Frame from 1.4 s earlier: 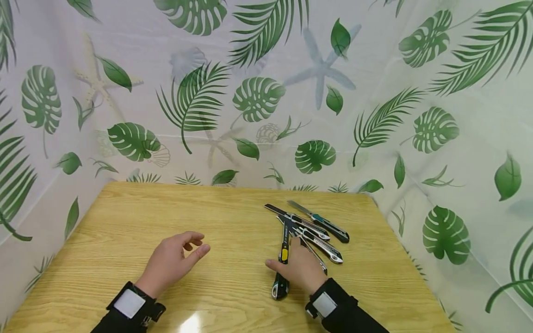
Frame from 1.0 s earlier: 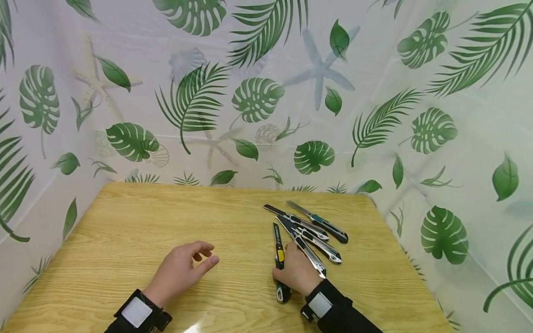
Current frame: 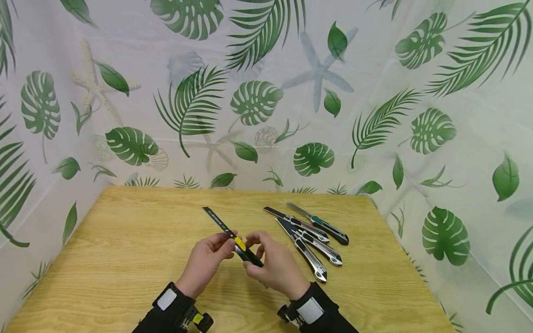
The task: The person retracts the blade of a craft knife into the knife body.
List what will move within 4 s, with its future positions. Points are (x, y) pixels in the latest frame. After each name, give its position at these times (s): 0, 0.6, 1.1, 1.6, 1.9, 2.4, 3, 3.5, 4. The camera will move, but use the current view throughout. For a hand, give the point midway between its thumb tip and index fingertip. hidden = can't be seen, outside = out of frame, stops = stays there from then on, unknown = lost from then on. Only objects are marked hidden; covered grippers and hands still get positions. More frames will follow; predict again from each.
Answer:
black craft knife with yellow slider: (240, 246) (239, 250) (242, 250) (242, 253) stops
right hand: (255, 244) (249, 253) (256, 245) (254, 251) stops

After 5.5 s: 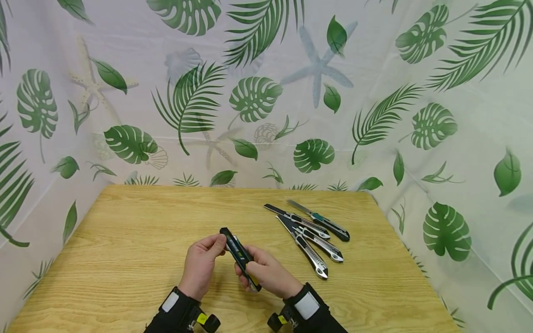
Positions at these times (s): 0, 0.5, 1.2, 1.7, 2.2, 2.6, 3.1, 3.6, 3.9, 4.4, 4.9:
black craft knife with yellow slider: (240, 257) (239, 258) (241, 247) (238, 249) (193, 231) (156, 226) (153, 224) (154, 226) (152, 226) (152, 224) (149, 230)
left hand: (239, 230) (239, 230) (255, 242) (252, 241) (211, 229) (178, 225) (173, 226) (173, 229) (173, 229) (174, 221) (210, 227)
right hand: (248, 250) (247, 252) (254, 232) (250, 235) (259, 244) (263, 247) (263, 252) (263, 253) (261, 253) (264, 253) (300, 233)

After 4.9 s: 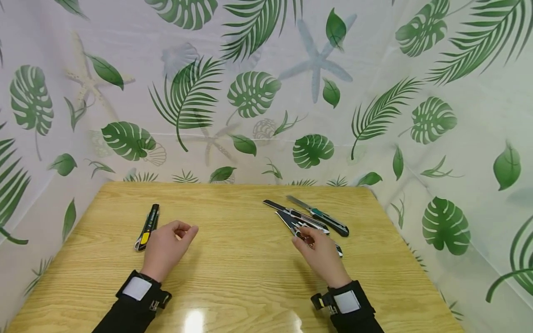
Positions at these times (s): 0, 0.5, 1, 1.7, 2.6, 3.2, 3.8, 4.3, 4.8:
silver and black craft knife: (303, 239) (307, 246) (306, 245) (304, 242) (276, 242) (250, 254) (247, 267) (248, 269) (252, 271)
left hand: (209, 224) (226, 237) (227, 238) (227, 238) (240, 236) (245, 226) (244, 232) (246, 233) (251, 238)
right hand: (300, 229) (312, 234) (312, 240) (308, 235) (280, 236) (257, 246) (251, 257) (253, 253) (257, 256)

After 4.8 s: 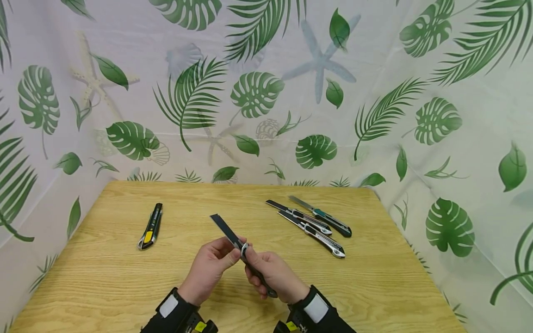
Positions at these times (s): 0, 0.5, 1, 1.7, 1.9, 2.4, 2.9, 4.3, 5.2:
silver and black craft knife: (255, 270) (255, 271) (255, 270) (253, 270) (253, 270) (252, 271) (250, 273) (248, 274) (233, 260)
left hand: (253, 237) (255, 239) (253, 239) (249, 237) (248, 237) (246, 236) (245, 236) (245, 237) (231, 228)
right hand: (260, 256) (260, 257) (259, 258) (254, 258) (253, 258) (251, 258) (249, 258) (253, 265) (249, 258)

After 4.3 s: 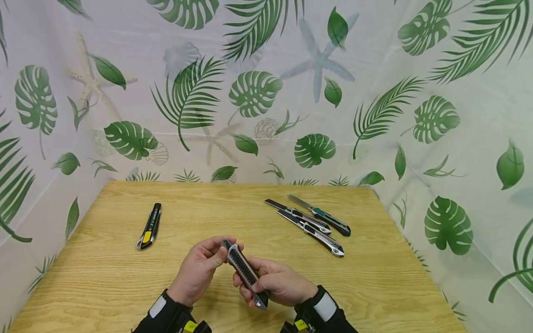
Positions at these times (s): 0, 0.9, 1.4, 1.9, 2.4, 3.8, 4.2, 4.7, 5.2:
silver and black craft knife: (247, 274) (232, 259) (240, 244) (239, 245) (237, 244) (189, 217) (190, 221) stops
left hand: (243, 237) (229, 228) (251, 241) (256, 247) (253, 245) (205, 223) stops
right hand: (252, 264) (248, 258) (253, 248) (258, 252) (257, 256) stops

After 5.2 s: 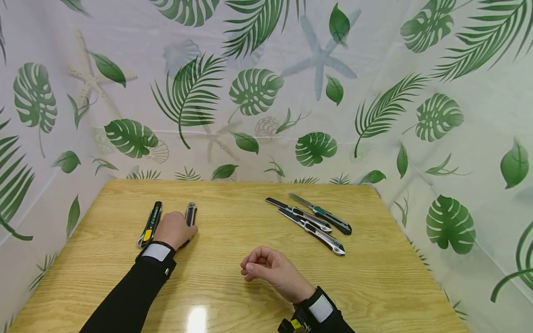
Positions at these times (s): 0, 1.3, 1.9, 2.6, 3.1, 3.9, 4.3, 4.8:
silver and black craft knife: (324, 237) (320, 235) (321, 235) (288, 237) (249, 245) (249, 269) (252, 271) (259, 275)
left hand: (206, 226) (240, 243) (240, 244) (249, 241) (243, 224) (247, 235) (249, 236) (257, 244)
right hand: (257, 256) (328, 226) (327, 231) (296, 233) (264, 242) (254, 267) (253, 265) (263, 261)

